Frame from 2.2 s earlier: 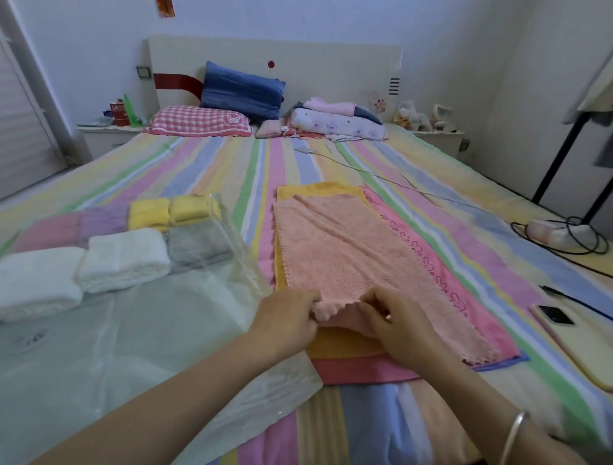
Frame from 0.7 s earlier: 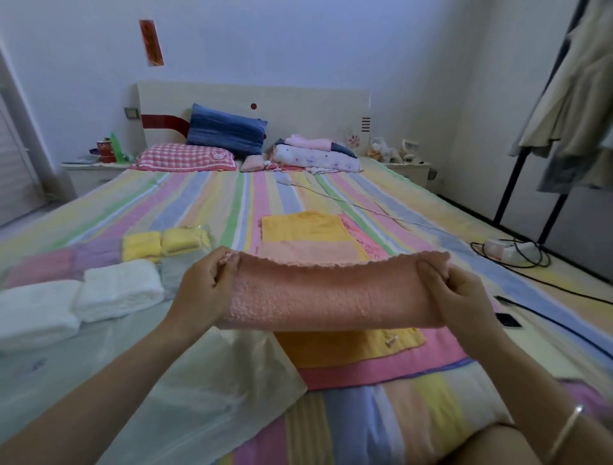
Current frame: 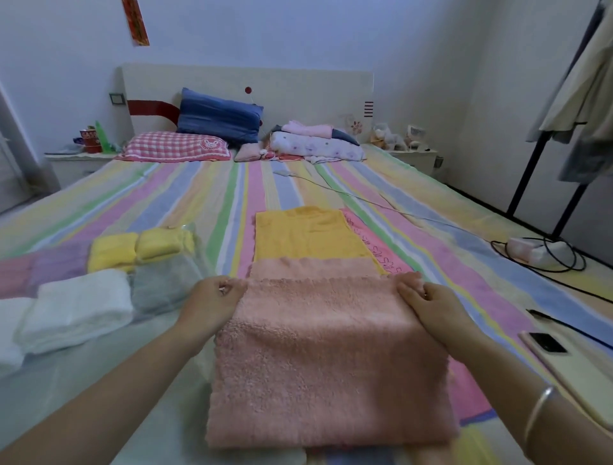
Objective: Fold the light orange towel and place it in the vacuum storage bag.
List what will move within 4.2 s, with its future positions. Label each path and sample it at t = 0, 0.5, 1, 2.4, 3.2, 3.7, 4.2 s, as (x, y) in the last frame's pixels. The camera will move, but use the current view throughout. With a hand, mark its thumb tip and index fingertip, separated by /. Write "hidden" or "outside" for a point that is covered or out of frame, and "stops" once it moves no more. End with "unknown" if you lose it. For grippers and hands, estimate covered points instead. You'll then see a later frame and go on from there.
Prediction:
light orange towel: (330, 350) (317, 309) (314, 310) (320, 299) (322, 312) (319, 291) (315, 279)
left hand: (246, 277)/(245, 293) (264, 261)/(255, 273) (261, 255)/(253, 264) (235, 306)/(236, 306) (247, 384)/(251, 342) (243, 296)/(247, 296) (254, 251)/(252, 260)
right hand: (398, 281)/(401, 306) (364, 258)/(376, 272) (362, 253)/(367, 266) (408, 326)/(409, 342) (413, 338)/(412, 329) (406, 312)/(397, 303) (365, 243)/(369, 251)

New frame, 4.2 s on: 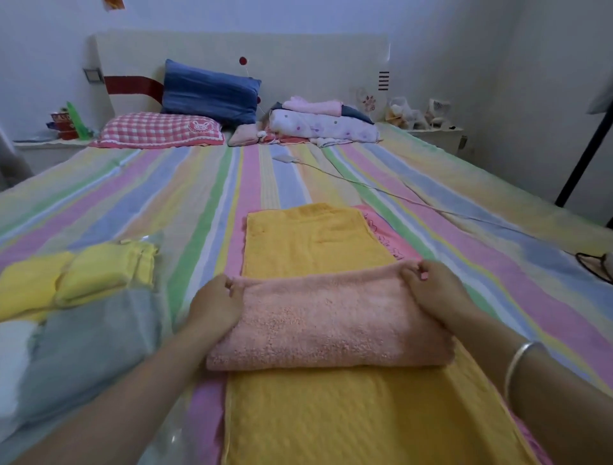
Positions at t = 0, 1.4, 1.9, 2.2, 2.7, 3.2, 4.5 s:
light orange towel: (328, 321) (346, 324) (282, 296) (277, 318) (290, 312) (379, 376) (354, 365)
left hand: (238, 278)/(235, 292) (352, 309)/(346, 277) (225, 270)/(246, 306) (248, 310)/(247, 298) (245, 300)/(211, 269) (379, 391)/(373, 324) outside
right hand: (404, 267)/(408, 276) (401, 302)/(419, 316) (214, 338)/(215, 321) (318, 289)/(321, 283) (299, 308)/(308, 305) (383, 329)/(399, 316) (322, 398)/(376, 359)

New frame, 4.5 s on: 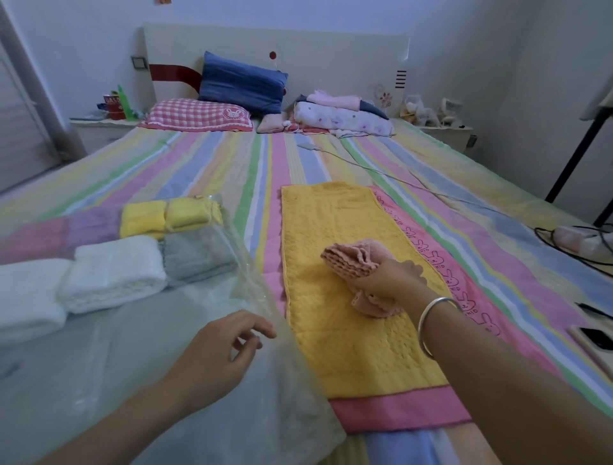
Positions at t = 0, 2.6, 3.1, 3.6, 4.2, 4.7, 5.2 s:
light orange towel: (362, 268) (135, 260) (116, 278) (99, 292) (104, 278) (94, 285) (104, 290)
clear vacuum storage bag: (125, 336) (156, 341) (162, 341) (150, 343) (138, 339) (132, 338) (114, 337)
left hand: (255, 338)/(278, 338) outside outside outside outside outside outside
right hand: (343, 280)/(376, 271) (9, 276)/(60, 258) outside/(24, 271) outside outside/(1, 283) outside (28, 344)/(61, 328)

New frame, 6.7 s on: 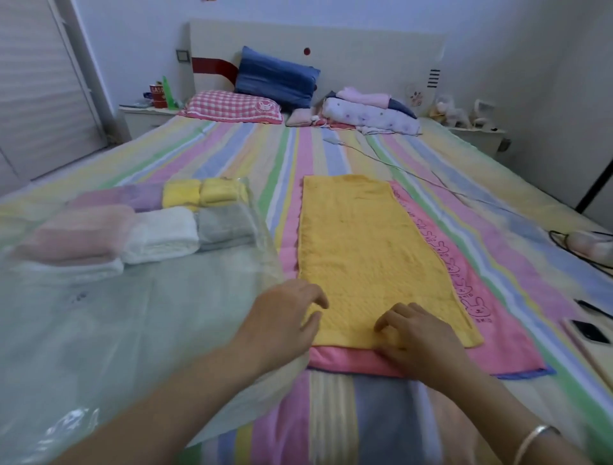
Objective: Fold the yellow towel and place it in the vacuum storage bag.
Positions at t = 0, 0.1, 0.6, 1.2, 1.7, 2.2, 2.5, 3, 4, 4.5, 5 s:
yellow towel: (366, 249) (369, 250) (376, 247) (407, 221) (447, 316) (393, 271) (368, 240) (362, 239) (387, 247) (379, 253) (396, 234)
left hand: (322, 311)/(326, 306) (360, 322)/(356, 302) (309, 308)/(315, 295) (314, 200)/(321, 201) (345, 291)/(353, 305) (318, 217)/(316, 221) (314, 200)/(311, 205) (307, 206)/(304, 211) (349, 330)/(355, 302) (317, 318)/(327, 304) (305, 256)/(311, 248)
right hand: (372, 347)/(375, 333) (389, 350)/(381, 340) (460, 333)/(449, 315) (522, 226)/(517, 226) (581, 309)/(560, 323) (453, 224)/(446, 229) (415, 203)/(413, 212) (402, 213)/(405, 221) (437, 306)/(455, 275) (438, 310)/(424, 297) (480, 267)/(471, 262)

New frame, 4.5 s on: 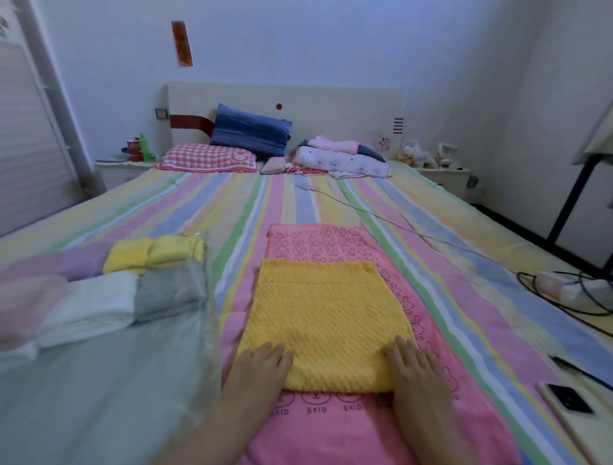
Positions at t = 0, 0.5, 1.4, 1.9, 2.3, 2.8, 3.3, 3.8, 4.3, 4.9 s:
yellow towel: (326, 321) (333, 303) (340, 336) (332, 339) (335, 336) (297, 332) (296, 331) (332, 332) (348, 366) (334, 354)
left hand: (265, 401)/(278, 380) (243, 330)/(247, 322) (259, 284)/(256, 291) (261, 292)/(255, 292) (361, 329)/(352, 297) (257, 288)/(280, 306) (271, 312)/(254, 295) (288, 323)/(300, 283) (372, 403)/(339, 321) (170, 390)/(176, 390)
right hand: (400, 382)/(386, 365) (435, 334)/(424, 329) (423, 290)/(420, 292) (398, 293)/(402, 303) (391, 321)/(407, 335) (291, 298)/(298, 283) (327, 312)/(335, 304) (341, 317)/(347, 308) (354, 336)/(346, 325) (325, 369)/(338, 355)

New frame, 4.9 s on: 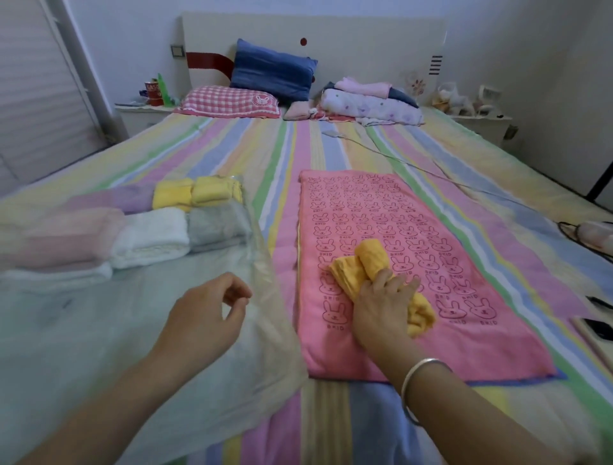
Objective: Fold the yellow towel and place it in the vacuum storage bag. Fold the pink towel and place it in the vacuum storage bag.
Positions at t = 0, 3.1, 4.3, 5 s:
yellow towel: (378, 283) (178, 227) (159, 228) (159, 228)
pink towel with rabbit print: (397, 254) (397, 254) (397, 254) (383, 259)
clear vacuum storage bag: (129, 307) (134, 284) (99, 319) (175, 302)
left hand: (243, 301)/(249, 300) (38, 253)/(47, 262) (222, 345)/(218, 358) (338, 332)/(343, 329)
right hand: (371, 295)/(381, 285) (123, 226)/(140, 215) (352, 365)/(330, 375) (380, 324)/(380, 329)

